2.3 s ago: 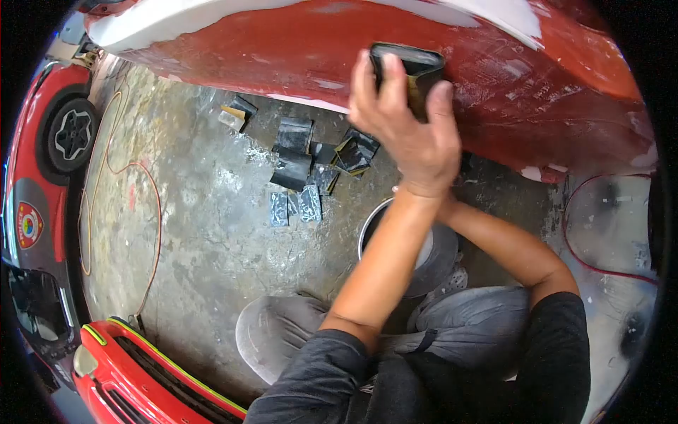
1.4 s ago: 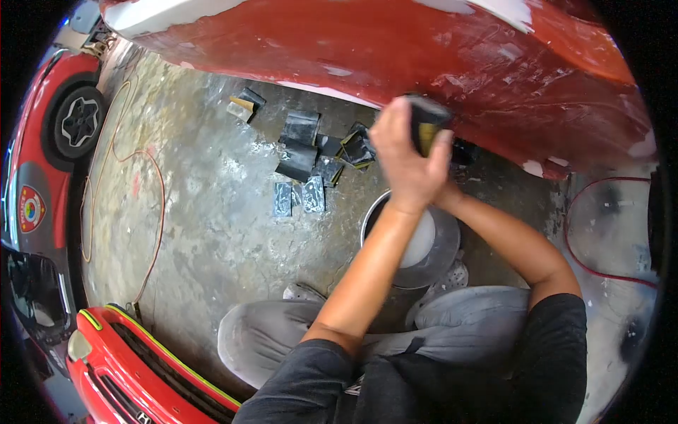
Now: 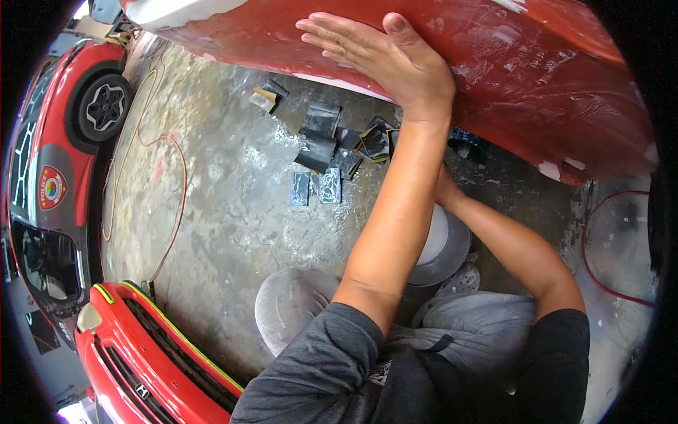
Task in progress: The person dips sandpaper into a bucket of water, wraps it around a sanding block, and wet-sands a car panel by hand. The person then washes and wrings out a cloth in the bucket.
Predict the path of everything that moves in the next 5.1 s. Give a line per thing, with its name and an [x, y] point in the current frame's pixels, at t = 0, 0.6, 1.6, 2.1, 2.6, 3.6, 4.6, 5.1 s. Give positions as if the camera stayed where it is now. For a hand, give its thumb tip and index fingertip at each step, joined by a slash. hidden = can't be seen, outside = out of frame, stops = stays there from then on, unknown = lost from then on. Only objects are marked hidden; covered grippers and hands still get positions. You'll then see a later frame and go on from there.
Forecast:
sanding block wrapped in black sandpaper: [395, 143] [403, 148] [399, 145] hidden hidden [415, 194] [386, 127] [312, 92]
left hand: [406, 18]/[312, 20] [428, 37]/[339, 28] [397, 36]/[323, 37] [401, 49]/[336, 44] [447, 88]/[373, 64] [343, 99]/[356, 100] [354, 117]/[372, 113] [290, 79]/[286, 78]
right hand: [406, 165]/[410, 150] [404, 172]/[407, 154] [405, 171]/[408, 154] [402, 242]/[386, 224] [396, 230]/[390, 215] [403, 185]/[403, 177] [392, 131]/[392, 108] [400, 173]/[404, 129]

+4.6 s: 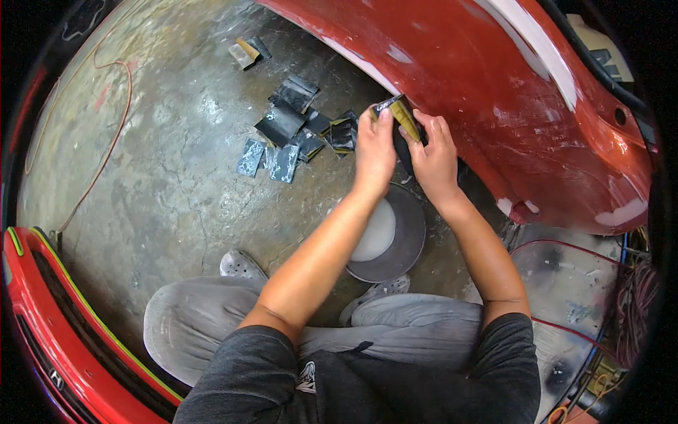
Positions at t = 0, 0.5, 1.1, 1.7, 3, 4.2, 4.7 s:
sanding block wrapped in black sandpaper: [404, 125] [365, 63] [407, 61] [433, 81] [416, 70] [366, 52] [408, 70]
gray water bucket: [381, 232] [381, 232] [367, 226] stops
left hand: [385, 105]/[392, 108] [356, 41]/[339, 37] [422, 57]/[384, 48] [451, 81]/[410, 66] [436, 69]/[396, 60] [374, 44]/[343, 47] [420, 65]/[389, 67]
right hand: [406, 131]/[416, 112] [391, 170]/[408, 133] [377, 203]/[397, 164] [374, 200]/[396, 163] [378, 199]/[395, 166] [381, 205]/[394, 175] [379, 198]/[395, 166]

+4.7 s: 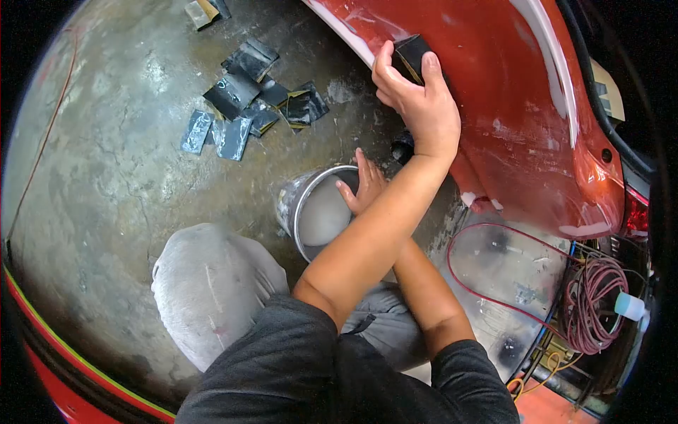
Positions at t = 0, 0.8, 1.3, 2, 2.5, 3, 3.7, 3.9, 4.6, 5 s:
sanding block wrapped in black sandpaper: [413, 58] [369, 31] [394, 55] [422, 61] hidden hidden hidden [426, 6] [275, 19] [313, 130]
gray water bucket: [324, 212] [321, 207] [324, 210] [324, 209] [327, 218] [329, 219] [340, 223] [325, 213] [340, 219] [324, 218]
left hand: [430, 57]/[389, 49] [389, 32]/[349, 25] [408, 60]/[371, 50] [443, 66]/[401, 44] outside outside outside [454, 3]/outside outside [374, 128]/[354, 120]
right hand: [342, 183]/[362, 150] [344, 188]/[360, 157] [343, 182]/[359, 155] [341, 183]/[362, 150] [347, 187]/[357, 162] [347, 186]/[358, 159] [344, 184]/[361, 151] [345, 184]/[363, 154] [349, 183]/[349, 161] [346, 174]/[342, 163]

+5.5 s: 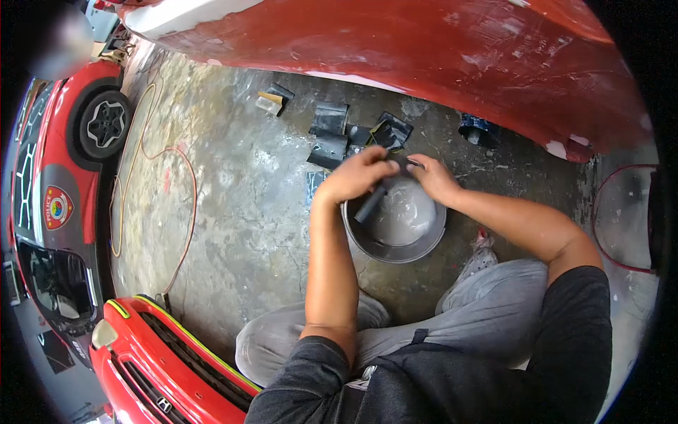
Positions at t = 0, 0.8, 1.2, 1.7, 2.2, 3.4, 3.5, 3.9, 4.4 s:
sanding block wrapped in black sandpaper: [377, 191] [351, 167] [340, 156] stops
green cloth: hidden hidden hidden hidden [417, 184] [403, 170] [406, 170] [379, 164] [410, 179]
left hand: [394, 165]/[388, 153] [349, 96]/[349, 93] [305, 98]/[307, 97] [431, 178]/[424, 169] [387, 213]/[386, 195] [381, 155]/[393, 141] [383, 157]/[395, 138] [361, 147]/[373, 139] [411, 172]/[411, 166]
right hand: [409, 166]/[406, 159] [407, 177]/[404, 150] [408, 215]/[391, 206] [409, 229]/[409, 227] [413, 172]/[401, 163] [412, 227]/[389, 199] [411, 238]/[389, 211] [413, 154]/[386, 166] [404, 145]/[393, 143]

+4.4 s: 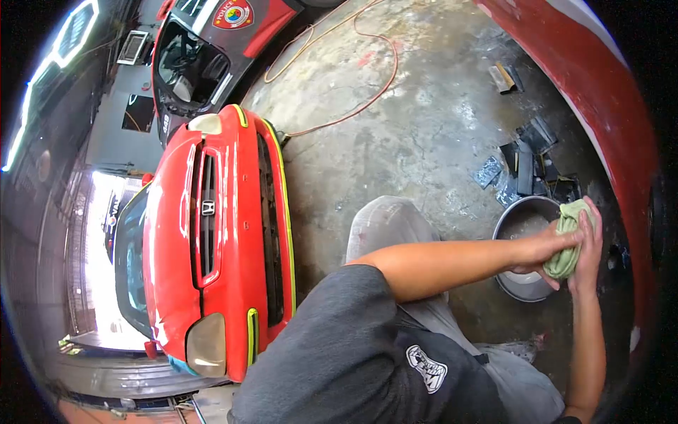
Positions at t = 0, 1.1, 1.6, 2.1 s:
green cloth: [569, 240] [574, 222] [577, 248] [575, 249]
left hand: [580, 235]/[575, 232] [554, 250]/[562, 214] [590, 246]/[579, 297] [579, 283]/[581, 273]
right hand: [585, 214]/[579, 204] [589, 202]/[583, 199] [602, 210]/[585, 169] [583, 202]/[580, 185]

